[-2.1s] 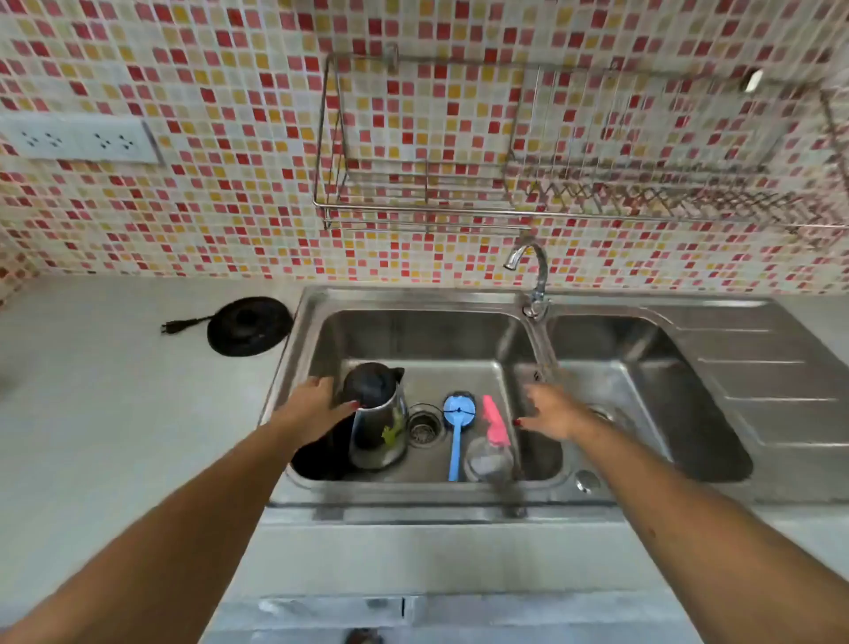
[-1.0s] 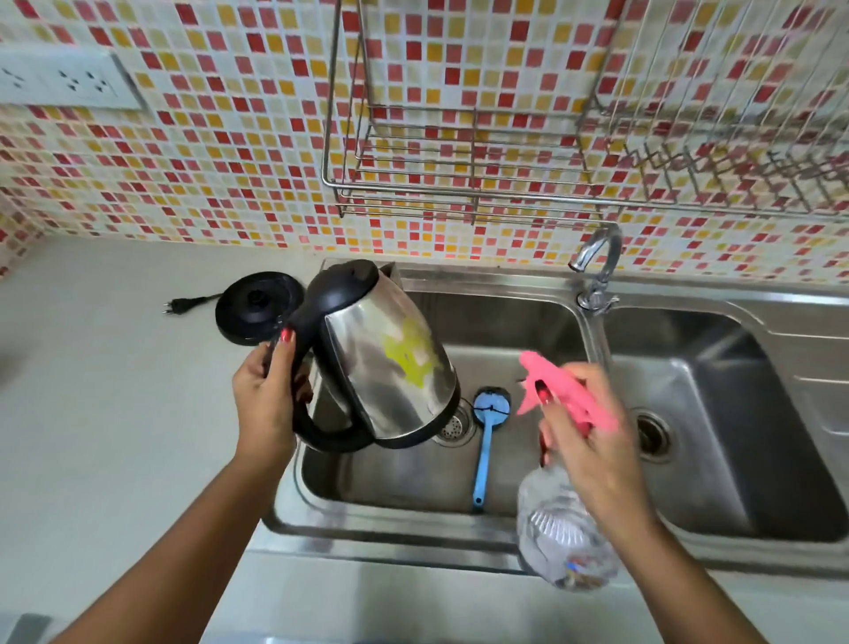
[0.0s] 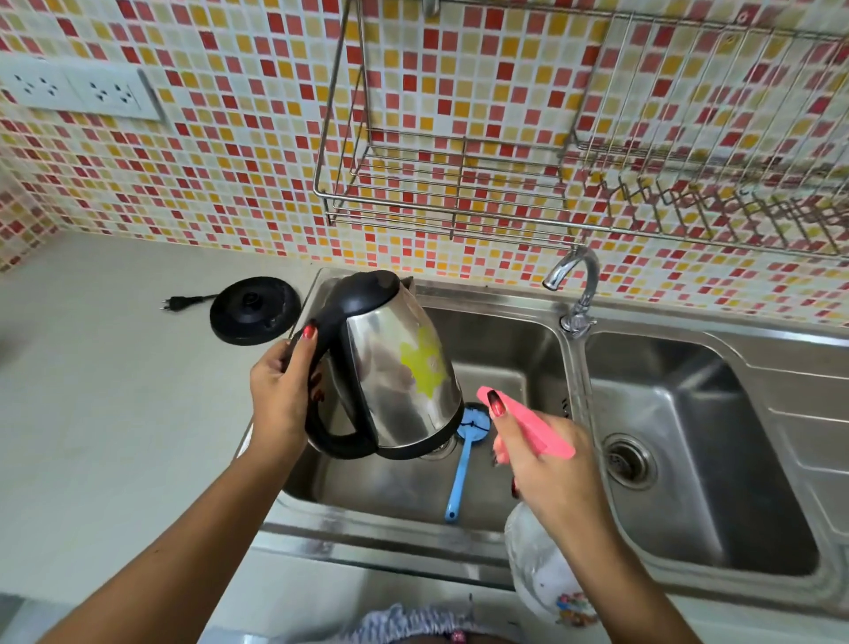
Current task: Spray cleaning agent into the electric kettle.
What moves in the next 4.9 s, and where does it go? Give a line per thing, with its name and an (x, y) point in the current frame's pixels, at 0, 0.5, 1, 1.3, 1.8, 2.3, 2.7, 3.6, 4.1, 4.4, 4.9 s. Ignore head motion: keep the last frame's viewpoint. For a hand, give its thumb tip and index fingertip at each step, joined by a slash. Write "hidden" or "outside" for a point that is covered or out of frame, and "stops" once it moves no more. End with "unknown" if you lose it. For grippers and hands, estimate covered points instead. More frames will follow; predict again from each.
steel electric kettle with black lid and handle: (389, 368) (389, 369) (392, 365) (391, 373) (394, 396) (408, 428) (401, 441) (402, 434) (407, 448) stops
clear spray bottle with pink trigger: (548, 531) (550, 533) (556, 537) (548, 508) (546, 536) (543, 555) (519, 526) (502, 498) (518, 509) (521, 514) (525, 500)
left hand: (310, 328)/(311, 359) (317, 328)/(323, 352) (314, 323)/(319, 351) (317, 331)/(325, 349) (340, 351)/(343, 370) (366, 424)/(373, 422) (350, 435)/(353, 431) (342, 383)/(358, 382) (343, 445)/(344, 416) (349, 447)/(346, 418) (352, 443)/(353, 414)
right hand: (499, 405)/(506, 447) (502, 417)/(514, 464) (507, 418)/(517, 467) (503, 392)/(508, 440) (493, 431)/(507, 480) (486, 453)/(505, 500) (495, 435)/(496, 477) (470, 464)/(467, 441) (444, 463)/(452, 452) (433, 457)/(451, 457) (433, 445)/(460, 459)

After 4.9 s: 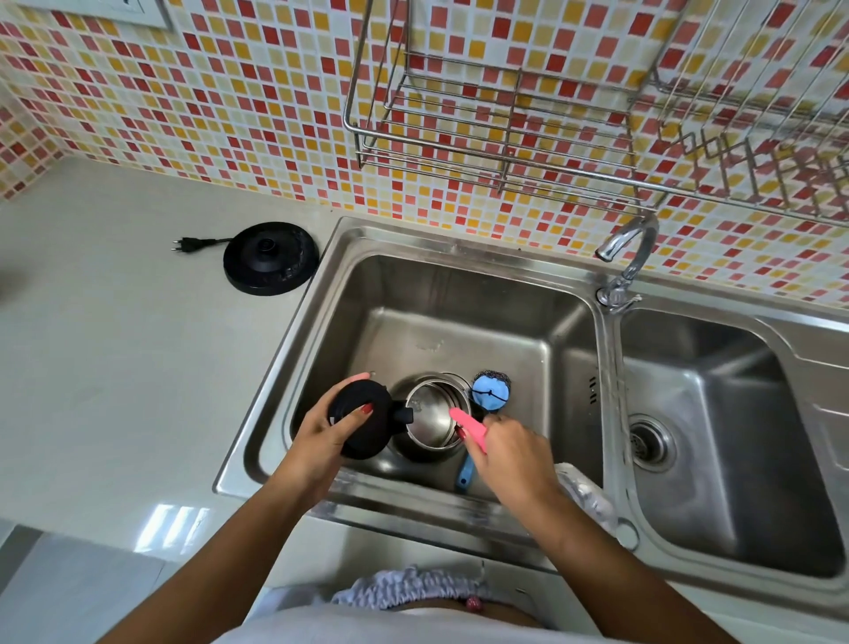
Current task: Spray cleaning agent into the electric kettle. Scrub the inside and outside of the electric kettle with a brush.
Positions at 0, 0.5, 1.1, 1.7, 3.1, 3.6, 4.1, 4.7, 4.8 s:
steel electric kettle with black lid and handle: (431, 420) (441, 426) (444, 425) (443, 426) (446, 424) (428, 403) (427, 403) (420, 384) (416, 378)
clear spray bottle with pink trigger: (553, 486) (562, 468) (553, 463) (538, 458) (553, 462) (532, 425) (524, 440) (524, 447) (524, 447)
left hand: (372, 410)/(373, 379) (384, 440)/(391, 404) (389, 443)/(398, 407) (388, 442)/(399, 406) (386, 435)/(394, 400) (356, 365)/(364, 351) (398, 414)/(380, 388) (382, 353)/(369, 341) (376, 341)/(367, 329)
right hand: (457, 418)/(482, 433) (495, 394)/(484, 404) (483, 390)/(465, 383) (463, 382)/(449, 376) (486, 388)/(474, 387) (519, 403)/(534, 388) (517, 451)/(552, 396) (474, 411)/(474, 418) (472, 412)/(472, 414)

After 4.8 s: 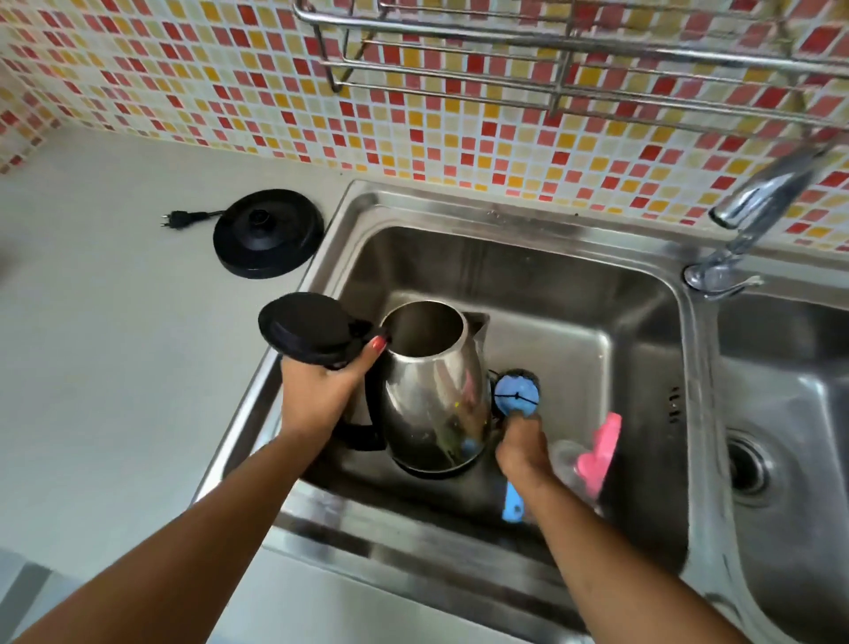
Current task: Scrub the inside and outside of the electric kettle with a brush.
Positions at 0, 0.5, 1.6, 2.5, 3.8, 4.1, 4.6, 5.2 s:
steel electric kettle with black lid and handle: (430, 392) (415, 384) (398, 328) (401, 351) (418, 340) (416, 322) (415, 392) (433, 420)
blue scrub brush with steel wool head: (516, 428) (497, 371) (592, 397) (612, 444) (572, 438) (571, 452) (623, 438) (589, 354)
left hand: (378, 342)/(366, 326) (299, 252)/(294, 325) (254, 184)/(289, 239) (223, 217)/(256, 268) (280, 200)/(309, 252) (249, 194)/(279, 251) (268, 257)/(277, 268) (339, 466)/(315, 304)
right hand: (508, 423)/(509, 423) (525, 424)/(509, 367) (596, 408)/(581, 363) (617, 429)/(594, 392) (562, 445)/(546, 405) (562, 446)/(549, 407) (586, 352)/(570, 392) (542, 353)/(544, 278)

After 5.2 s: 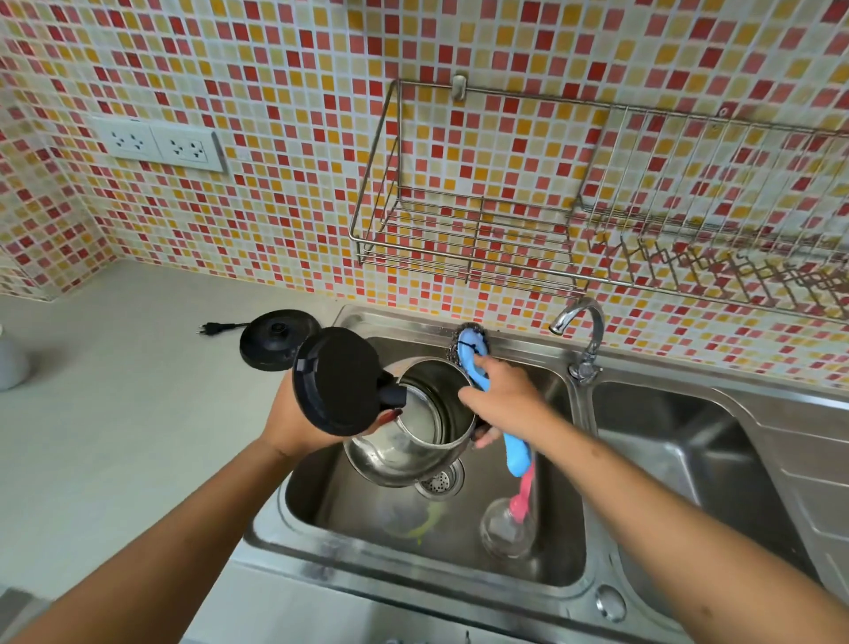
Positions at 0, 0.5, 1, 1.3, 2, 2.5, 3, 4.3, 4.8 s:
steel electric kettle with black lid and handle: (414, 420) (412, 417) (398, 421) (398, 410) (391, 406) (405, 426) (409, 429) (405, 441) (397, 461)
blue scrub brush with steel wool head: (488, 389) (465, 397) (476, 405) (494, 390) (471, 404) (482, 390) (497, 365) (480, 410) (479, 449)
left hand: (382, 412)/(369, 354) (413, 459)/(419, 446) (358, 487)/(376, 446) (350, 479)/(369, 442) (349, 475)/(373, 441) (353, 486)/(369, 445) (353, 485)/(371, 438) (356, 487)/(377, 437) (361, 496)/(381, 472)
right hand: (467, 391)/(469, 357) (437, 416)/(456, 355) (484, 420)/(461, 389) (491, 405)/(482, 392) (482, 412)/(469, 399) (475, 376)/(475, 377) (482, 362)/(488, 363) (482, 402)/(493, 405) (486, 456)/(485, 460)

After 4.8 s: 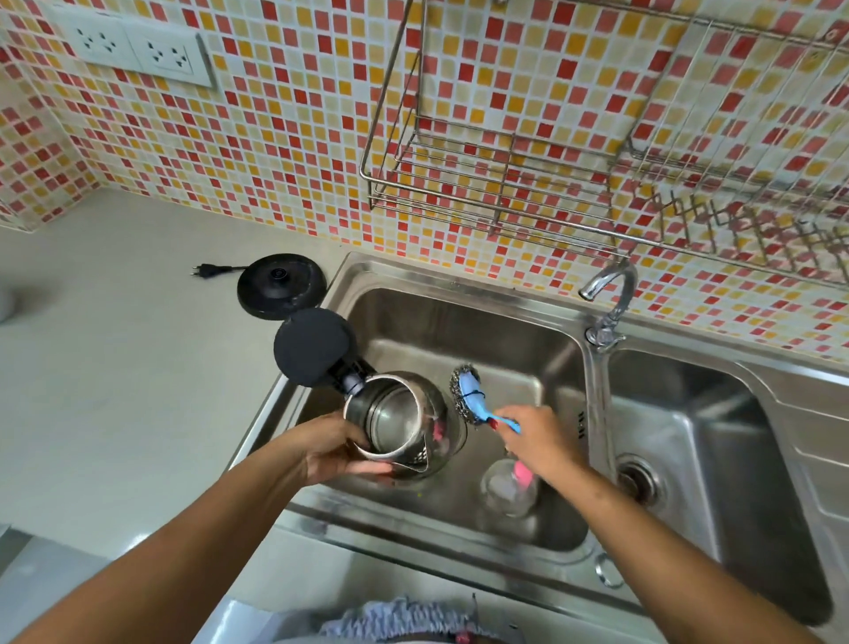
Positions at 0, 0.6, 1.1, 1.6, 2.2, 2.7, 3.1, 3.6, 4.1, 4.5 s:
steel electric kettle with black lid and handle: (403, 424) (412, 439) (409, 438) (404, 440) (402, 440) (400, 439) (401, 439) (402, 435) stops
blue scrub brush with steel wool head: (490, 416) (490, 414) (448, 397) (420, 411) (420, 402) (416, 414) (415, 410) (417, 411) (418, 416) (419, 385)
left hand: (365, 458)/(386, 434) (404, 447)/(405, 448) (364, 348)/(341, 353) (377, 367)/(368, 355) (373, 368)/(360, 363) (372, 366)/(358, 360) (369, 369)/(355, 367) (364, 387)/(350, 387) (365, 389)/(359, 386) (366, 387)/(359, 384)
right hand: (497, 424)/(495, 426) (512, 439)/(501, 421) (482, 405)/(475, 404) (451, 403)/(436, 405) (433, 375)/(443, 388) (416, 402)/(417, 398) (441, 391)/(440, 407) (435, 416)/(434, 410) (432, 430)/(426, 421) (424, 347)/(426, 356)

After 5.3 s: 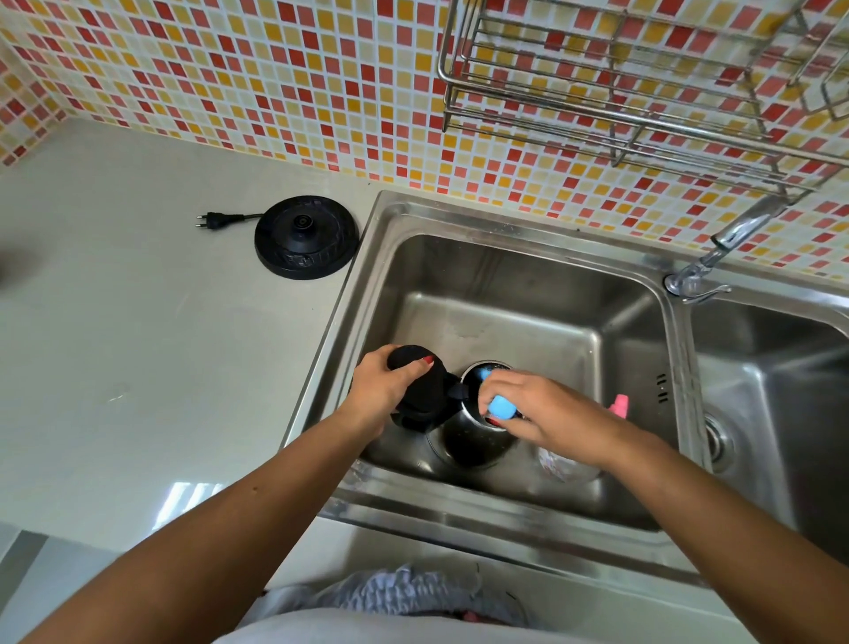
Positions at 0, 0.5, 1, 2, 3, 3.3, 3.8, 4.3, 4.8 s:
steel electric kettle with black lid and handle: (478, 417) (480, 415) (479, 416) (477, 419) (482, 420) (480, 419) (463, 407) (468, 403) (478, 394)
blue scrub brush with steel wool head: (494, 396) (499, 397) (496, 396) (499, 407) (503, 393) (492, 393) (545, 356) (547, 394) (537, 411)
left hand: (429, 358)/(417, 353) (429, 359)/(415, 352) (430, 357)/(414, 352) (430, 358)/(415, 353) (431, 356)/(416, 351) (431, 359)/(418, 353) (400, 358)/(390, 352) (451, 408)/(414, 373) (464, 361)/(430, 343)
right hand: (499, 419)/(490, 418) (489, 391)/(495, 389) (498, 395)/(495, 386) (496, 369)/(510, 388) (532, 328)/(527, 363) (528, 353)/(514, 386) (603, 311)/(593, 337) (542, 411)/(542, 393) (550, 400)/(558, 374)

